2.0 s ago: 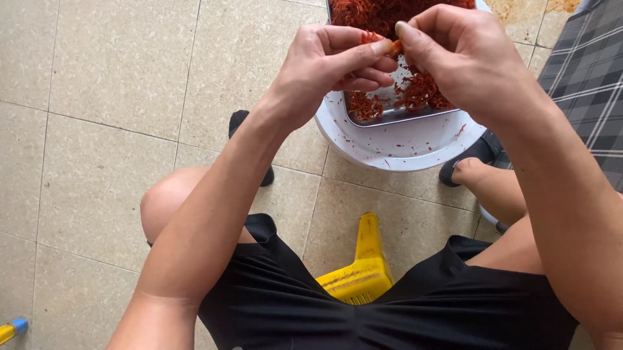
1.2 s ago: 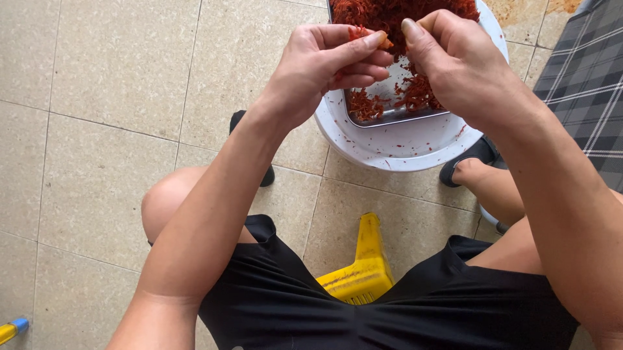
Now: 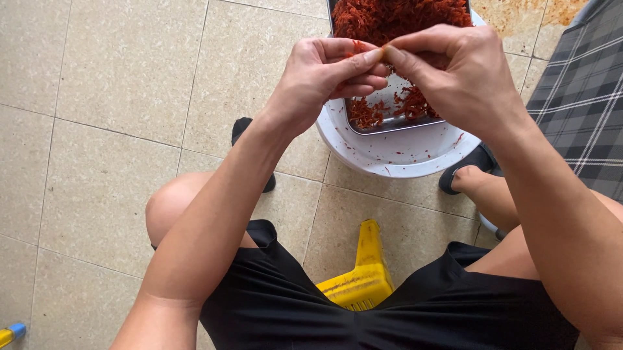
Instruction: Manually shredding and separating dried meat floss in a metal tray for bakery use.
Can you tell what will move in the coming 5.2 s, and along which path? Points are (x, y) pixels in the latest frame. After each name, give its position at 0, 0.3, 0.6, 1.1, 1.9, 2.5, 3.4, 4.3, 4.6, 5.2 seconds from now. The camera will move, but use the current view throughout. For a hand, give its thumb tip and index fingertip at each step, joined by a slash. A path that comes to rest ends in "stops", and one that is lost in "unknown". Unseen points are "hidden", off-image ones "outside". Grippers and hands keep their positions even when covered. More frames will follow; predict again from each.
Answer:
clump of red meat floss: (384, 52) (384, 55) (357, 72) (366, 64) (381, 59) (386, 59) (388, 54) (390, 59) (390, 60) (387, 54)
left hand: (370, 53)/(380, 52) (372, 56)/(384, 57) (367, 78)/(365, 80) (372, 89)/(377, 65) (378, 72)/(392, 69) (372, 71)/(379, 53) (377, 61)/(390, 58) (380, 64)/(393, 61) (383, 66)/(395, 63) (374, 55)/(385, 51)
right hand: (394, 57)/(392, 47) (395, 55)/(395, 44) (389, 75)/(396, 66) (379, 113)/(370, 107) (389, 52)/(389, 47) (404, 59)/(412, 57) (398, 51)/(393, 45) (394, 53)/(396, 55) (394, 56)/(396, 62) (401, 53)/(401, 49)

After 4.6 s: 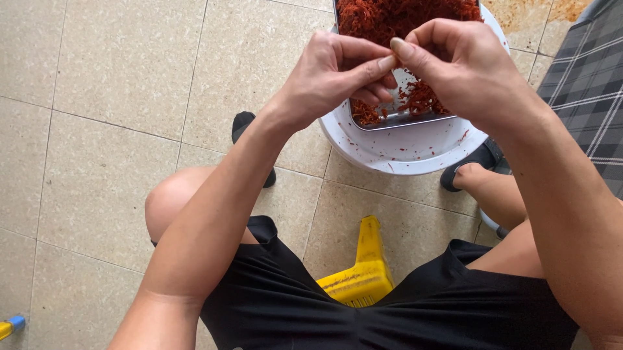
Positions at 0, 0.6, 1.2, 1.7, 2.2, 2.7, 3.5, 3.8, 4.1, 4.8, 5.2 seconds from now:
clump of red meat floss: (394, 55) (391, 49) (395, 55) (383, 54) (380, 60) (388, 54) (395, 38) (396, 51) (396, 56) (384, 43) (395, 57)
left hand: (388, 61)/(399, 58) (378, 50)/(389, 46) (386, 52)/(396, 50) (372, 52)/(380, 53) (371, 50)/(385, 61) (377, 58)/(389, 45) (379, 46)/(393, 36) (384, 56)/(394, 47) (388, 59)/(396, 53) (371, 44)/(379, 40) (387, 62)/(396, 57)
right hand: (399, 51)/(400, 58) (406, 48)/(406, 44) (399, 44)/(402, 44) (413, 35)/(417, 37) (399, 63)/(401, 53) (400, 53)/(408, 51) (407, 36)/(402, 43) (403, 45)/(403, 39) (399, 49)/(405, 50) (429, 20)/(426, 27) (400, 52)/(404, 50)

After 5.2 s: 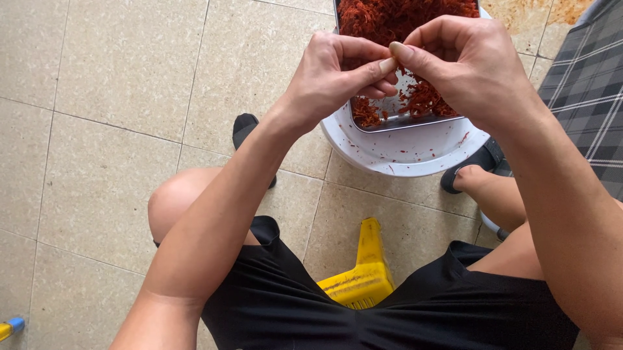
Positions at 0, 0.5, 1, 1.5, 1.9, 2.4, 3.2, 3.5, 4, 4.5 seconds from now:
clump of red meat floss: (395, 57) (389, 49) (398, 52) (396, 39) (400, 42) (386, 39) (395, 50) (394, 39) (393, 48) (395, 58)
left hand: (387, 62)/(396, 57) (373, 51)/(384, 45) (385, 52)/(395, 45) (378, 38)/(391, 32) (384, 42)/(394, 34) (372, 36)/(384, 31) (387, 53)/(397, 48) (376, 43)/(383, 37) (378, 51)/(386, 46) (389, 61)/(395, 56)
right hand: (401, 52)/(405, 50) (426, 25)/(418, 35) (404, 41)/(395, 49) (414, 29)/(405, 45) (411, 33)/(403, 39) (421, 25)/(418, 27) (400, 44)/(402, 42) (420, 25)/(414, 40) (416, 38)/(417, 31) (400, 52)/(403, 55)

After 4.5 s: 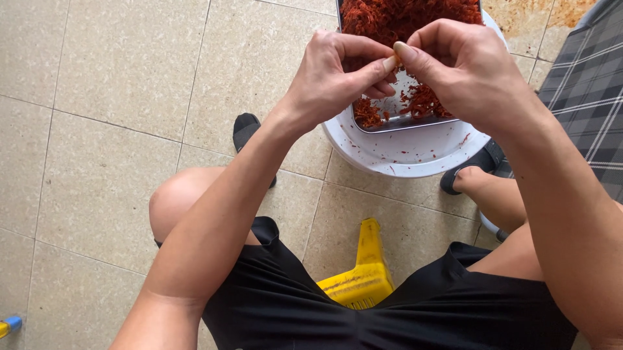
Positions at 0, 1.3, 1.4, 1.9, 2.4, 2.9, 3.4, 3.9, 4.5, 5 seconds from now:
clump of red meat floss: (397, 58) (401, 59) (405, 57) (387, 51) (394, 50) (399, 50) (394, 53) (382, 58) (381, 75) (361, 78)
left hand: (391, 61)/(397, 56) (388, 54)/(395, 49) (393, 60)/(397, 52) (377, 53)/(380, 43) (381, 46)/(390, 45) (383, 46)/(391, 46) (380, 51)/(388, 49) (377, 56)/(379, 58) (377, 56)/(381, 81) (375, 50)/(394, 61)
right hand: (402, 52)/(404, 56) (407, 50)/(397, 60) (409, 45)/(401, 53) (423, 41)/(413, 61) (405, 45)/(401, 42) (404, 45)/(402, 46) (412, 33)/(402, 42) (422, 39)/(422, 41) (402, 77)/(401, 66) (390, 72)/(401, 59)

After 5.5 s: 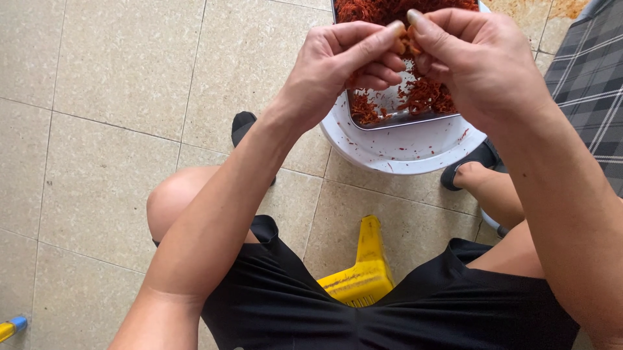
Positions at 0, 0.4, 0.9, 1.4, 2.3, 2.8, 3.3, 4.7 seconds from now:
clump of red meat floss: (406, 39) (394, 34) (395, 37) (373, 88) (399, 60) (395, 49) (399, 50) (386, 43)
left hand: (383, 36)/(401, 40) (380, 35)/(393, 52) (385, 50)/(401, 57) (368, 93)/(379, 89) (379, 62)/(394, 57) (379, 53)/(395, 44) (381, 53)/(397, 47) (370, 44)/(384, 39)
right hand: (425, 19)/(410, 29) (404, 34)/(393, 41) (410, 38)/(405, 40) (383, 89)/(375, 98) (412, 70)/(416, 67) (413, 52)/(410, 48) (414, 51)/(408, 46) (422, 37)/(412, 41)

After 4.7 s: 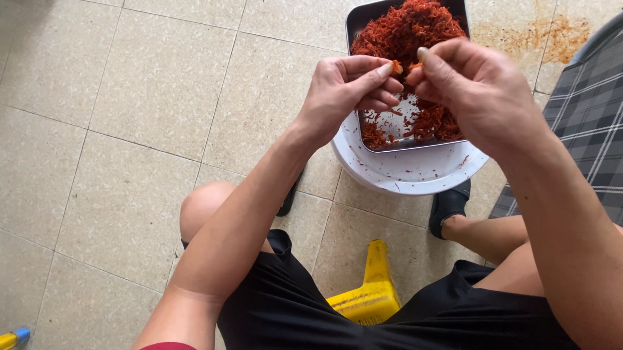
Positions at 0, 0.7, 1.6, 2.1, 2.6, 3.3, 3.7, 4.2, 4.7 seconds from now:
clump of red meat floss: (396, 67) (398, 75) (389, 83) (385, 100) hidden hidden hidden hidden hidden
chunk of red dried meat: hidden hidden hidden hidden hidden (385, 95) (406, 76) (404, 76) (401, 75)
left hand: (383, 67)/(395, 64) (387, 74)/(395, 72) (381, 74)/(387, 79) (380, 95)/(380, 101) (381, 67)/(380, 88) (387, 59)/(407, 80) (391, 81)/(401, 66) (392, 79)/(400, 66) (388, 77)/(392, 69)
right hand: (428, 61)/(419, 65) (418, 67)/(417, 66) (410, 84)/(411, 79) (406, 105)/(397, 96) (391, 108)/(386, 103) (397, 95)/(397, 87) (412, 78)/(412, 72) (411, 70)/(406, 79) (415, 72)/(406, 73)

